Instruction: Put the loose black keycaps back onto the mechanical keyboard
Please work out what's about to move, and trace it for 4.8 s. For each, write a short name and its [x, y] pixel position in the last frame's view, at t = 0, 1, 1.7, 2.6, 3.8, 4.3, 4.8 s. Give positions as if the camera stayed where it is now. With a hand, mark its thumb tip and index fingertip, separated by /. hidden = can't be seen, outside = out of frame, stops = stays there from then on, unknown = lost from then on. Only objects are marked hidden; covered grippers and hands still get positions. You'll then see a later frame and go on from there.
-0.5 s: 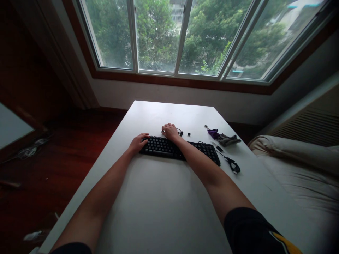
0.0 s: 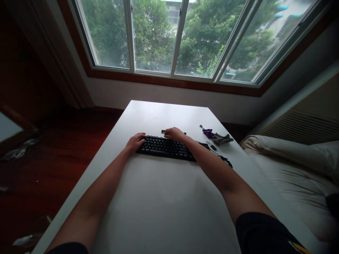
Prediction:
black keycap: hidden hidden hidden [164, 131] [167, 138] hidden hidden

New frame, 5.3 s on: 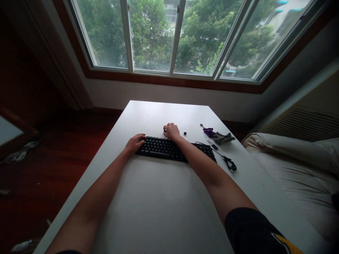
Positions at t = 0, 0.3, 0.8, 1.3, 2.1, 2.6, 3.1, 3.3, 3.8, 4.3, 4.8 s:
black keycap: hidden [162, 131] [171, 138] stops
right hand: [164, 132]/[164, 130] [161, 131]/[161, 131] [171, 138]/[171, 138] [171, 140]/[172, 140] [171, 140]/[172, 140] [172, 141]/[172, 141] [172, 140]/[172, 140] [173, 139]/[172, 140] [171, 139]/[175, 142] [172, 141]/[172, 140] [173, 140]/[172, 141]

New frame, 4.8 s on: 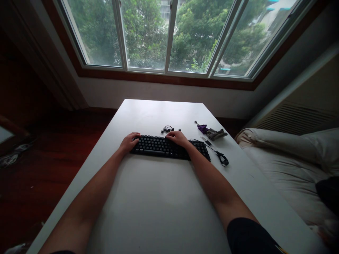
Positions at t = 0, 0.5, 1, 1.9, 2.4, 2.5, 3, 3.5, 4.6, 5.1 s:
black mechanical keyboard: [168, 147] [168, 147] [168, 147] [168, 147] [163, 152] [163, 152] [161, 151] [162, 151] [165, 148] [165, 148]
left hand: [138, 139]/[141, 137] [138, 139]/[141, 137] [138, 140]/[141, 137] [138, 139]/[141, 137] [134, 138]/[138, 135] [135, 138]/[138, 135] [148, 144]/[151, 140] [159, 162]/[164, 145] [162, 157]/[164, 145] [161, 157]/[164, 145]
right hand: [167, 137]/[167, 138] [166, 138]/[166, 138] [167, 137]/[166, 137] [165, 136]/[167, 138] [160, 139]/[159, 139] [162, 134]/[160, 134] [162, 132]/[161, 130] [165, 133]/[164, 132] [167, 137]/[164, 134] [167, 138]/[165, 134]

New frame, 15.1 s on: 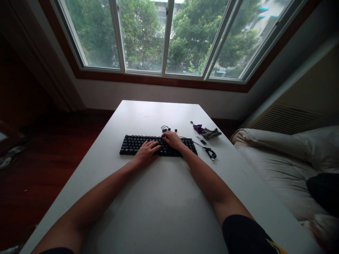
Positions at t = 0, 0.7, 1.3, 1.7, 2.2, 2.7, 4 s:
black keycap: hidden [168, 130] [168, 130] [163, 130] [166, 133] [167, 132] [165, 137]
right hand: [163, 138]/[162, 137] [159, 144]/[160, 135] [165, 131]/[165, 129] [163, 131]/[162, 129] [166, 136]/[164, 134] [168, 136]/[165, 134] [166, 138]/[164, 138]

